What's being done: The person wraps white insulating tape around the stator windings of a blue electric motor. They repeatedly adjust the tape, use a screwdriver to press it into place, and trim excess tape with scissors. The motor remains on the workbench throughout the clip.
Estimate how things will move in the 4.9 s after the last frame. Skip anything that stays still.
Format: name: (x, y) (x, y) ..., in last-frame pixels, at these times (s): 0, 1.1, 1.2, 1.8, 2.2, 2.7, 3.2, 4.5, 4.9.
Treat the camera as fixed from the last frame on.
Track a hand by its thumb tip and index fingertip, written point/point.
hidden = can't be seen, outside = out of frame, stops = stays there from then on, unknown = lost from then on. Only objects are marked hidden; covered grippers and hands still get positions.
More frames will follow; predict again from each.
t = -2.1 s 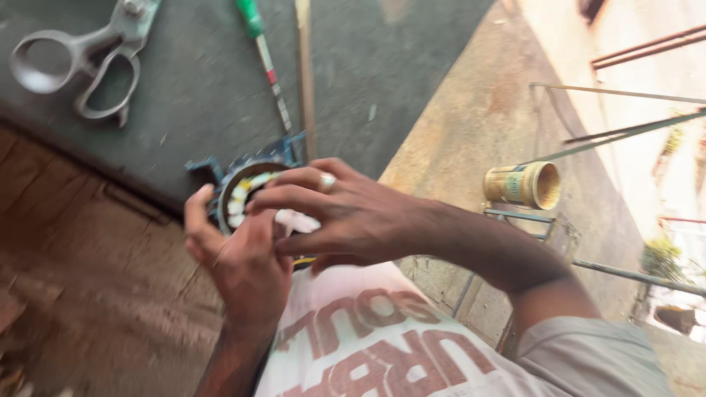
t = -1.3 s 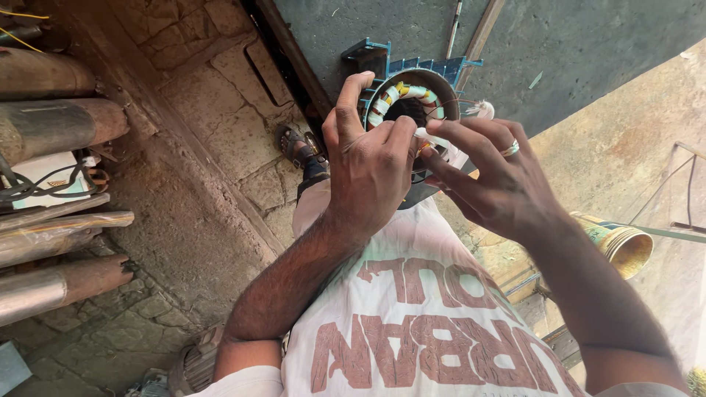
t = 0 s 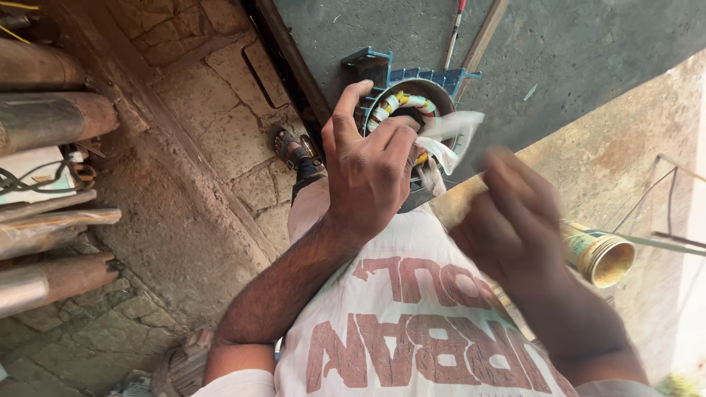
white cloth tape strip: (443, 141) (432, 131) (434, 136) (431, 142) (421, 129) (437, 146) (410, 116) (472, 279) (503, 271)
left hand: (422, 139)/(413, 130) (433, 150)/(418, 145) (434, 152)/(419, 148) (434, 163)/(414, 155) (443, 160)/(426, 151) (451, 166)/(438, 161) (421, 146)/(407, 148) (415, 133)/(416, 125) (413, 167)/(430, 155)
right hand: (504, 202)/(493, 180) (446, 136)/(459, 89) (440, 141)/(451, 97) (445, 133)/(443, 132) (451, 110)/(466, 92) (422, 190)/(432, 169) (409, 145)/(416, 131) (501, 332)/(497, 319) (596, 387)/(559, 374)

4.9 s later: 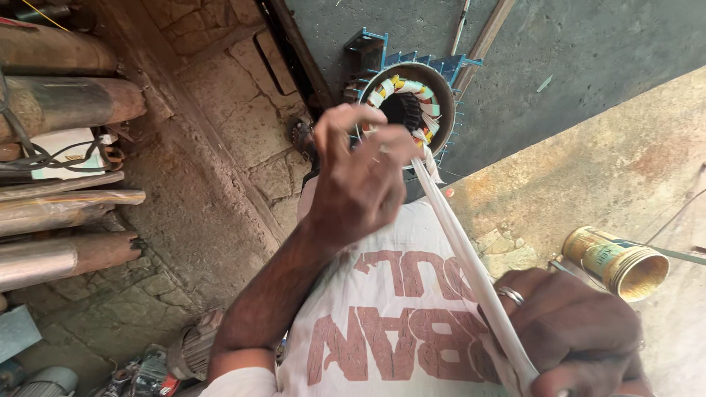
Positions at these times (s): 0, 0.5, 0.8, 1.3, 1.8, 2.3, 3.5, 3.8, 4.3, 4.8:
white cloth tape strip: (469, 265) (423, 269) (418, 254) (417, 268) (428, 282) (400, 299) (424, 318) (444, 298) (424, 222) (427, 203)
left hand: (402, 159)/(420, 146) (423, 213)/(432, 209) (418, 264)/(431, 254) (421, 291)/(437, 291) (427, 357)/(428, 310) outside/(355, 359) outside outside/(444, 392) (426, 205)/(432, 194) (426, 195)/(434, 191)
right hand: (544, 393)/(518, 381) (440, 337)/(451, 318) (454, 209)/(445, 201) (449, 233)/(418, 229) (424, 251)/(430, 252) (431, 248)/(416, 255) (418, 253)/(414, 259) (427, 249)/(428, 258) (433, 231)/(429, 231) (439, 224)/(438, 205)

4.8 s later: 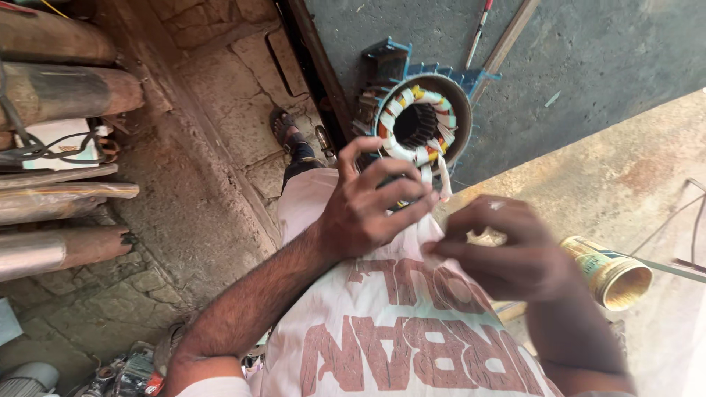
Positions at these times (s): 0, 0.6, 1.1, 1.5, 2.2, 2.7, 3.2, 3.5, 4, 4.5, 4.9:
white cloth tape strip: (428, 215) (430, 227) (430, 174) (437, 171) (428, 166) (433, 176) (438, 186) (443, 188) (438, 180) (438, 179) (429, 212)
left hand: (427, 204)/(435, 201) (435, 205)/(437, 206) (422, 216)/(429, 208) (414, 215)/(425, 205) (415, 203)/(415, 193) (406, 213)/(401, 203) (410, 209)/(416, 210) (414, 207)/(410, 212) (414, 200)/(413, 206) (408, 206)/(415, 205) (412, 247)/(422, 243)
right hand: (440, 237)/(439, 223) (442, 163)/(414, 89) (457, 165)/(424, 96) (444, 169)/(445, 133) (475, 199)/(461, 190) (459, 207)/(459, 199) (459, 211)/(463, 199) (458, 203)/(463, 193) (464, 209)/(458, 195) (463, 198)/(458, 184) (449, 195)/(452, 173)

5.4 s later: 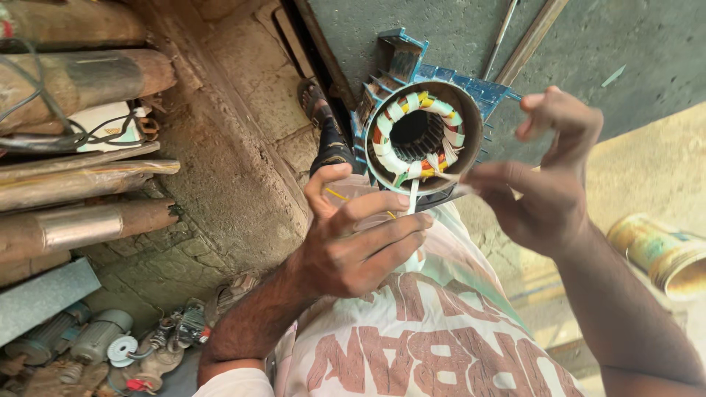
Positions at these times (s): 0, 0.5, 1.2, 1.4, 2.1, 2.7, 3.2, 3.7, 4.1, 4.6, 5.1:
white cloth tape strip: (413, 210) (416, 214) (411, 199) (409, 191) (433, 228) (428, 239) (403, 203) (408, 219) (432, 230) (418, 226) (420, 238)
left hand: (416, 247)/(419, 240) (424, 249)/(425, 242) (402, 234)/(405, 226) (393, 236)/(401, 228) (422, 240)/(429, 226) (416, 252)/(435, 234) (392, 174)/(399, 163) (407, 211)/(408, 207) (423, 219)/(424, 220) (418, 223)/(425, 208) (410, 231)/(412, 225)
right hand: (454, 191)/(464, 181) (441, 178)/(453, 165) (427, 185)/(434, 173) (416, 188)/(419, 168) (425, 203)/(440, 165) (425, 202)/(443, 164) (422, 205)/(423, 174) (426, 202)/(423, 175) (430, 187)/(428, 176) (434, 203)/(432, 186) (541, 70)/(532, 75)

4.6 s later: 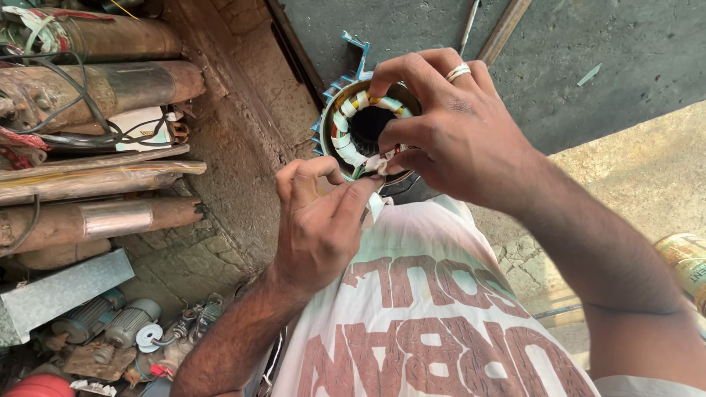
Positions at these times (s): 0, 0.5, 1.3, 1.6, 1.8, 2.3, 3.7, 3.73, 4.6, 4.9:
white cloth tape strip: (375, 198) (380, 213) (363, 198) (358, 194) (359, 196) (356, 196) (355, 196) (355, 196) (362, 199) (358, 211)
long flat wooden stick: (504, 31) (504, 31) (627, 31) (583, 192) (540, 194) (511, 171) (530, 174) (530, 179) (533, 259) (519, 283)
left hand: (375, 195)/(379, 177) (369, 206)/(370, 197) (353, 196)/(355, 193) (348, 185)/(347, 184) (347, 189)/(346, 186) (346, 189)/(342, 187) (344, 195)/(346, 194) (344, 195)/(347, 193) (350, 204)/(350, 197) (352, 211)/(355, 203)
right hand: (394, 174)/(389, 154) (498, 19)/(487, 24) (591, 59)/(586, 56) (641, 200)/(640, 211) (581, 224)/(588, 235) (559, 191)/(593, 150) (575, 215)/(598, 164) (576, 218)/(600, 168) (537, 293)/(567, 274) (511, 320)/(544, 307)

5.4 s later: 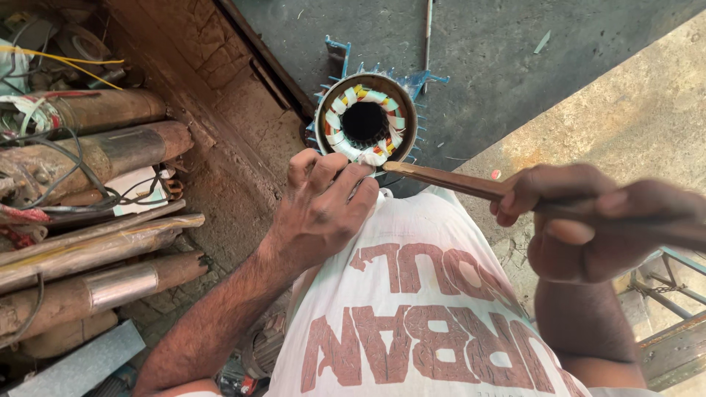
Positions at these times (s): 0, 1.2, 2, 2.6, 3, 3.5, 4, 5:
white cloth tape strip: (382, 194) (376, 199) (384, 159) (400, 176) (385, 200) (383, 191) (371, 188) (365, 189)
long flat wooden stick: (552, 205) (551, 204) (556, 215) (504, 51) (465, 37) stops
left hand: (368, 194)/(366, 187) (373, 194)/(368, 191) (378, 134)/(385, 120) (393, 162)/(393, 147) (394, 231)/(393, 216) (355, 200)/(357, 177) (359, 155)/(347, 127) (374, 136)/(363, 129)
right hand: (563, 225)/(585, 194) (572, 214)/(594, 191) (625, 237)/(626, 208) outside (424, 158)/(429, 154) (383, 167)/(375, 161) (383, 163)/(371, 150) (382, 172)/(375, 160)

